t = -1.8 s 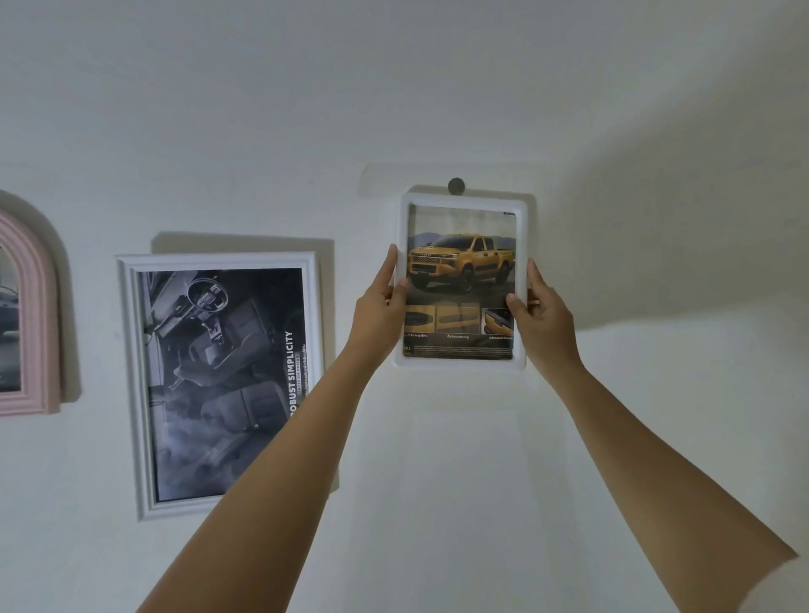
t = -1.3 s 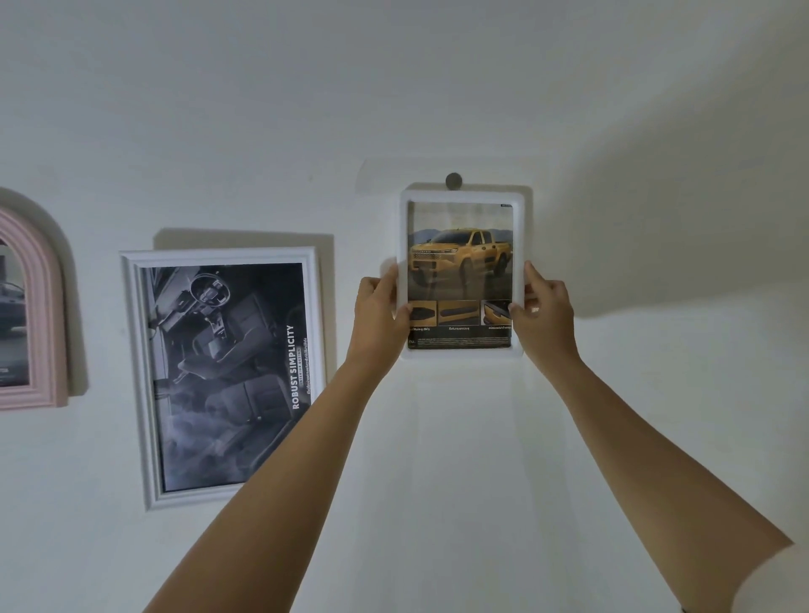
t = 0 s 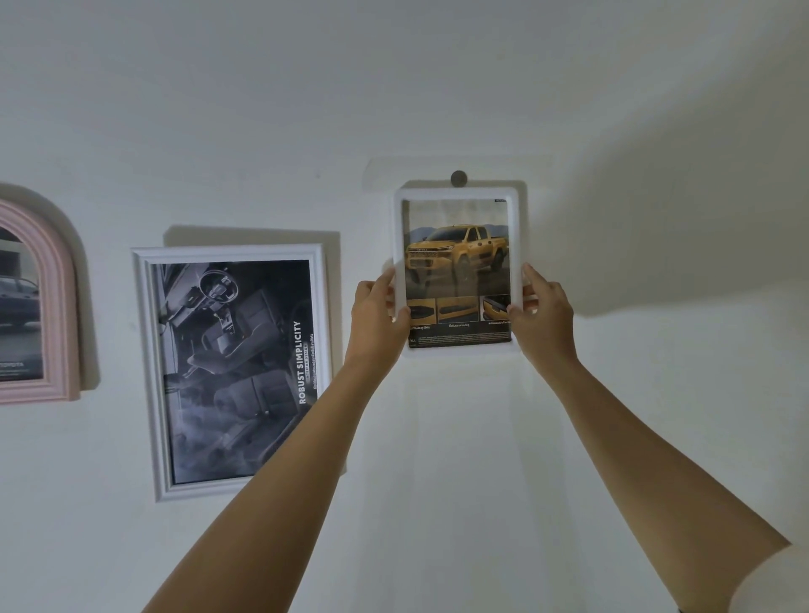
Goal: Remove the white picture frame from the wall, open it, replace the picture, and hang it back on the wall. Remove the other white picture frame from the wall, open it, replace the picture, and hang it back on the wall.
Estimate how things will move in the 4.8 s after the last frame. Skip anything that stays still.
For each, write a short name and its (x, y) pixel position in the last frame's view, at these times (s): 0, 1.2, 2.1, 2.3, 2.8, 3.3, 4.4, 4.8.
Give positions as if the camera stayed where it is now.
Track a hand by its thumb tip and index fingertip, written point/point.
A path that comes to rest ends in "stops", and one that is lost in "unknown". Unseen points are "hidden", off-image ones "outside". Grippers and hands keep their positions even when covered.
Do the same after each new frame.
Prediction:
large white ridged picture frame: (238, 369) (238, 369) (238, 356) (219, 355) (147, 586) outside outside outside
double-sided car brochure picture: (238, 369) (238, 369) (238, 356) (219, 357) (147, 586) outside hidden hidden
left hand: (405, 301)/(391, 262) (352, 286)/(340, 252) (159, 403)/(142, 365) (134, 410)/(118, 369) outside/(60, 560) outside outside outside
right hand: (516, 303)/(529, 261) (481, 288)/(486, 248) (314, 406)/(330, 373) (298, 404)/(320, 373) (235, 610)/(264, 556) outside outside outside

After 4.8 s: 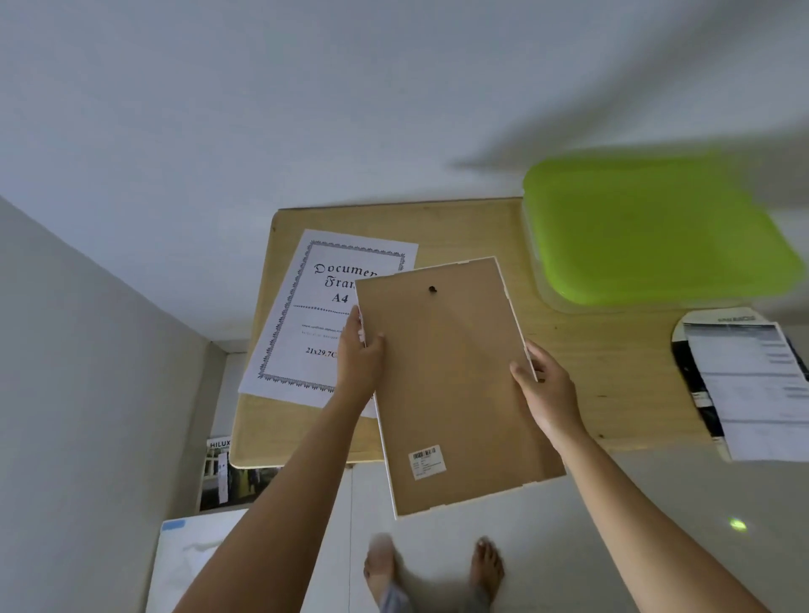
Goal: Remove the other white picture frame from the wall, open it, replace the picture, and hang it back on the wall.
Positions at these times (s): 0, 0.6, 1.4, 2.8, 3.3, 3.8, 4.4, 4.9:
left hand: (382, 331)/(374, 305) (398, 341)/(382, 309) (410, 278)/(412, 282) (378, 284)/(380, 283) (378, 285)/(380, 283) (378, 284)/(380, 283) (370, 277)/(370, 272) (381, 300)/(380, 281)
right hand: (514, 365)/(522, 341) (523, 377)/(524, 359) (450, 304)/(449, 295) (460, 296)/(452, 295) (461, 295)/(451, 293) (464, 294)/(452, 293) (462, 288)/(452, 286) (459, 290)/(450, 285)

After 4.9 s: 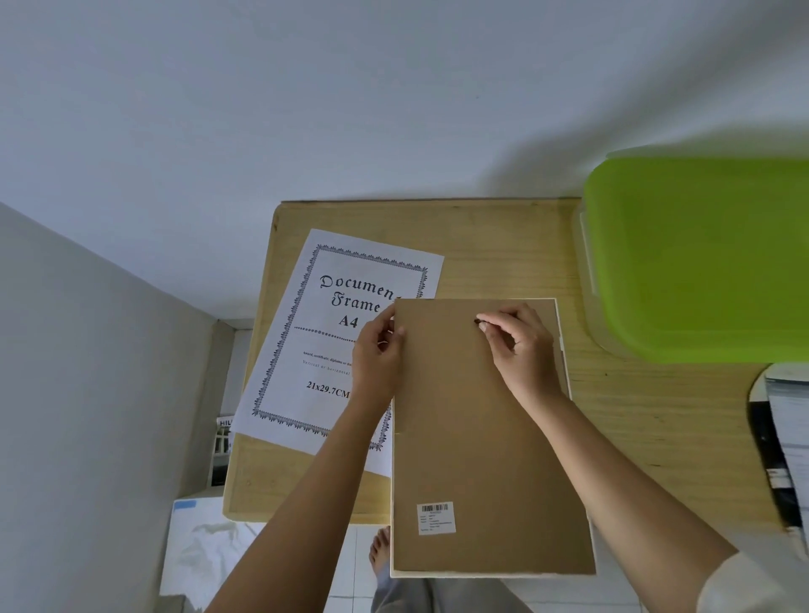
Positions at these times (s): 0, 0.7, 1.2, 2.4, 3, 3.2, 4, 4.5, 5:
large white ridged picture frame: (484, 430) (479, 430) (475, 428) (458, 425) stops
brown backing board: (484, 427) (481, 428) (476, 419) (506, 461) (695, 596) (691, 552) (655, 509) (656, 504) (664, 505)
left hand: (398, 329)/(398, 304) (387, 327)/(388, 304) (380, 323)/(378, 300) (426, 358)/(402, 304) (638, 497)/(592, 410) (634, 470)/(585, 402) (645, 470)/(589, 405) (651, 475)/(601, 407) (486, 452)/(448, 402)
right hand: (492, 323)/(482, 315) (569, 364)/(562, 345) (570, 368)/(561, 345) (612, 416)/(633, 381) outside (800, 515)/outside (708, 494)/(723, 458) (705, 491)/(713, 450) (573, 475)/(575, 429)

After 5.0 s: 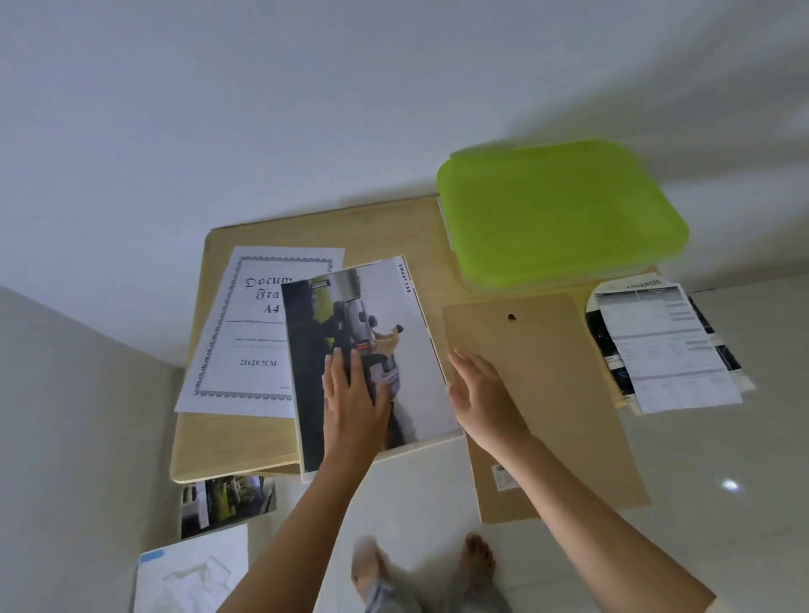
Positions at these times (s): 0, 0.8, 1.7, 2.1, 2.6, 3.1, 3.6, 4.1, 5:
double-sided car brochure picture: (365, 359) (363, 359) (352, 356) (355, 358) (349, 349) (366, 365) (376, 354) (463, 359) (711, 391)
left hand: (385, 376)/(353, 346) (335, 404)/(298, 379) (335, 404)/(303, 382) (333, 407)/(298, 378) (329, 397)/(294, 377) (344, 404)/(306, 374) (350, 396)/(318, 368) (418, 373)/(391, 332) (655, 420)/(617, 367)
right hand: (451, 379)/(450, 346) (395, 404)/(421, 369) (402, 390)/(417, 362) (419, 367)/(430, 338) (409, 349)/(405, 308) (414, 381)/(430, 340) (437, 383)/(451, 333) (535, 401)/(559, 345) (775, 414)/(784, 381)

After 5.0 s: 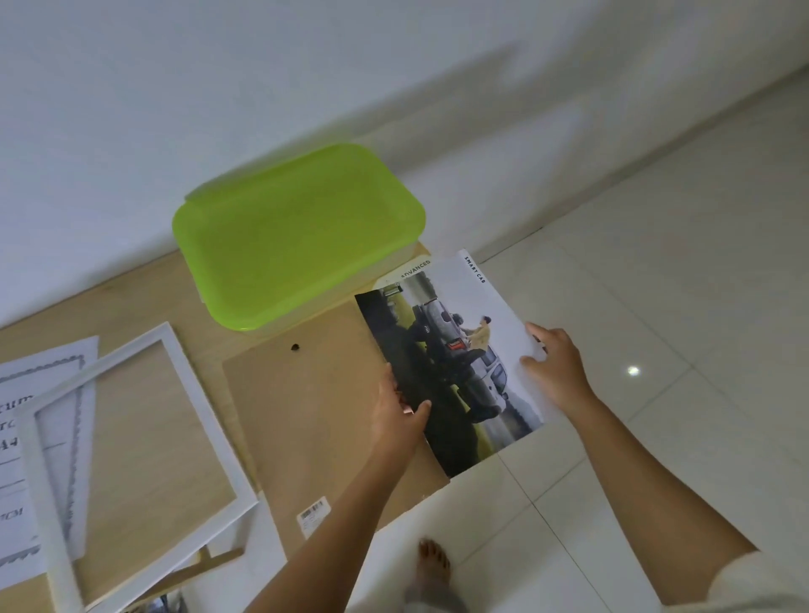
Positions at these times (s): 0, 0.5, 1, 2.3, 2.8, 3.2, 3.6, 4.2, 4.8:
large white ridged picture frame: (133, 464) (133, 464) (133, 464) (143, 432) (137, 431) stops
double-sided car brochure picture: (459, 361) (448, 355) (458, 345) stops
white Document Frame A4 sheet: (32, 455) (32, 455) (32, 455) (15, 488) outside outside outside outside (139, 452)
left hand: (433, 402)/(396, 363) (418, 394)/(390, 364) (191, 411)/(188, 392) outside outside outside outside outside (110, 494)/(105, 451)
right hand: (525, 356)/(528, 322) (517, 349)/(517, 323) (299, 372)/(296, 339) (50, 472)/(54, 432) (45, 472)/(52, 430) outside outside outside (203, 423)/(192, 387)

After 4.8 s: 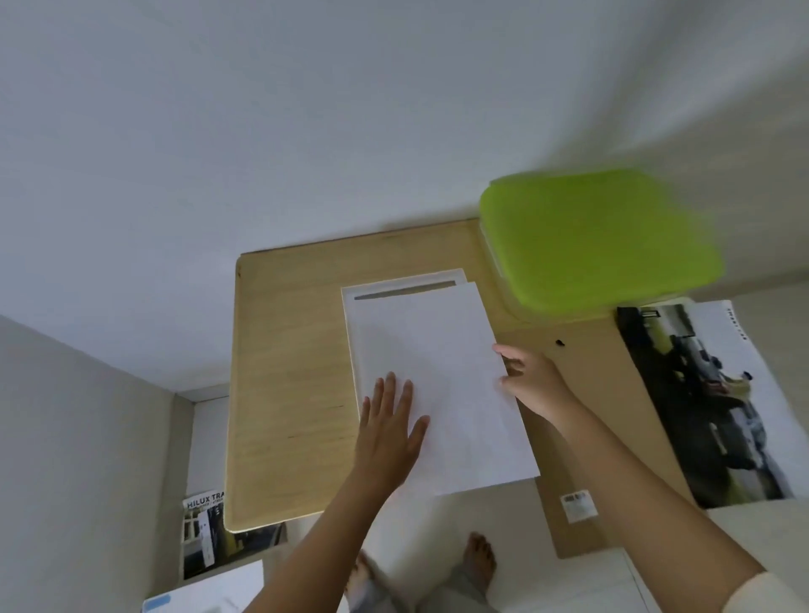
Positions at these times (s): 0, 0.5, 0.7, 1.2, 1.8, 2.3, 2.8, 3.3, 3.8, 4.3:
large white ridged picture frame: (430, 373) (430, 373) (426, 368) (426, 369) (383, 377) (368, 383) stops
brown backing board: (600, 432) (600, 432) (600, 432) (600, 432) (600, 432) (581, 431) (555, 431) (556, 436) (567, 459) (566, 471)
white Document Frame A4 sheet: (436, 386) (428, 384) (425, 371) (426, 370) (383, 378) (368, 383) stops
left hand: (429, 413)/(405, 374) (419, 407)/(393, 386) (415, 393)/(389, 376) (394, 386)/(364, 353) (368, 387)/(342, 357) (569, 422)/(541, 381) (542, 427)/(507, 382) (556, 429)/(506, 385) (566, 428)/(517, 385) (551, 438)/(508, 373)
right hand: (507, 382)/(492, 347) (460, 372)/(453, 342) (455, 361)/(450, 332) (468, 360)/(471, 330) (451, 370)/(449, 340) (590, 419)/(590, 384) (592, 407)/(593, 378) (600, 415)/(621, 380) (635, 422)/(645, 396) (644, 451)/(670, 421)

